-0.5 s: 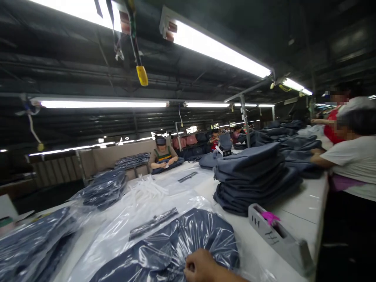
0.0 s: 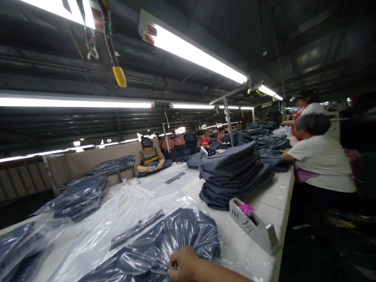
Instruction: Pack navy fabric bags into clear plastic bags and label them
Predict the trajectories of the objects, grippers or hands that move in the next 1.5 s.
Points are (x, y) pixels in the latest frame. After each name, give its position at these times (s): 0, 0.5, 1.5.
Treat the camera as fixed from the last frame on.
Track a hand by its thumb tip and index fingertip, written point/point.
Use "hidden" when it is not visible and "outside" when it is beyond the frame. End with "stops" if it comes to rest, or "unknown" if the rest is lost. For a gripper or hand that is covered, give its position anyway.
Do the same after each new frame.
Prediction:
navy fabric bag in clear plastic: (162, 255) outside outside
right hand: (170, 276)/(169, 274) (172, 277)/(172, 270) (214, 223)/(215, 224)

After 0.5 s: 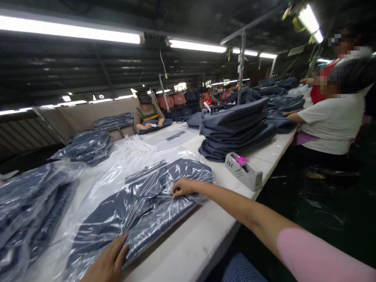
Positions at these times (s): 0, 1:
right hand: (174, 199)/(175, 196) (211, 168)/(211, 169)

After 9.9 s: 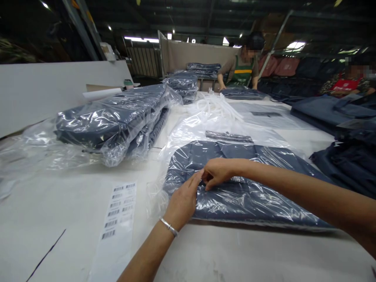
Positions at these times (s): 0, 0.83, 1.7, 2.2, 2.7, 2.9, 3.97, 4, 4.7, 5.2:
navy fabric bag in clear plastic: (242, 184) (265, 184) (274, 189) (313, 219) outside hidden outside outside outside outside
left hand: (194, 190)/(203, 171) (194, 188)/(202, 171) (237, 208)/(239, 184) (253, 226)/(277, 200) (281, 259)/(298, 218) unknown
right hand: (208, 191)/(209, 187) (215, 206)/(207, 185) (281, 208)/(267, 203) (316, 245)/(306, 231) unknown

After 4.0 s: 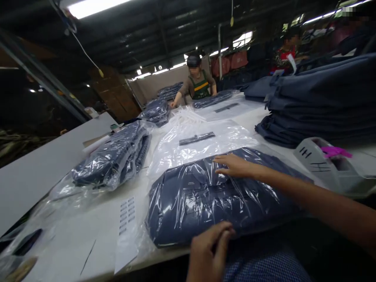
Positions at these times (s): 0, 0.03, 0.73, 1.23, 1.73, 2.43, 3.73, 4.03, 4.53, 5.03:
navy fabric bag in clear plastic: (223, 196) (223, 195) (194, 204) (147, 245) stops
white sheet of barcode labels: (126, 227) (126, 227) (126, 227) (126, 227) (126, 227) (131, 278) outside outside (136, 281) outside
left hand: (227, 234)/(231, 226) (213, 228)/(216, 217) (153, 232)/(154, 218) (121, 264)/(98, 275) (123, 261)/(99, 264) outside outside outside outside outside

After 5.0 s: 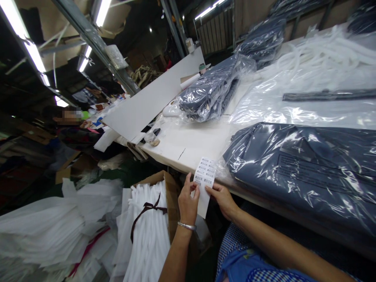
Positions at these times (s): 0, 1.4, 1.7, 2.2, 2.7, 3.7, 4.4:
white sheet of barcode labels: (203, 184) (201, 183) (193, 160) (201, 149) stops
small barcode sticker: hidden (193, 176) (168, 165) (190, 169) (315, 176) (369, 153) (366, 156)
left hand: (197, 188)/(190, 173) (191, 181)/(178, 169) (162, 168)/(151, 164) (195, 167)/(185, 157) (289, 188)/(311, 180) (368, 146)/(359, 127) (356, 151)/outside
right hand: (206, 186)/(202, 184) (200, 184)/(199, 178) (190, 162)/(191, 157) (207, 172)/(206, 165) (326, 176)/(310, 178) outside (375, 155)/(370, 160)

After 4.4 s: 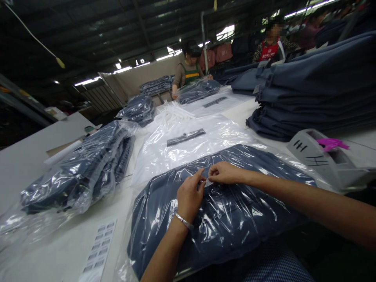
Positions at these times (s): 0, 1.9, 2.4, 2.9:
navy fabric bag in clear plastic: (217, 204) (227, 197) (228, 195) (1, 205)
small barcode sticker: (208, 183) (210, 184) (218, 188) (10, 140)
left hand: (203, 183)/(204, 169) (141, 216)/(141, 209) (102, 225)/(122, 215) unknown

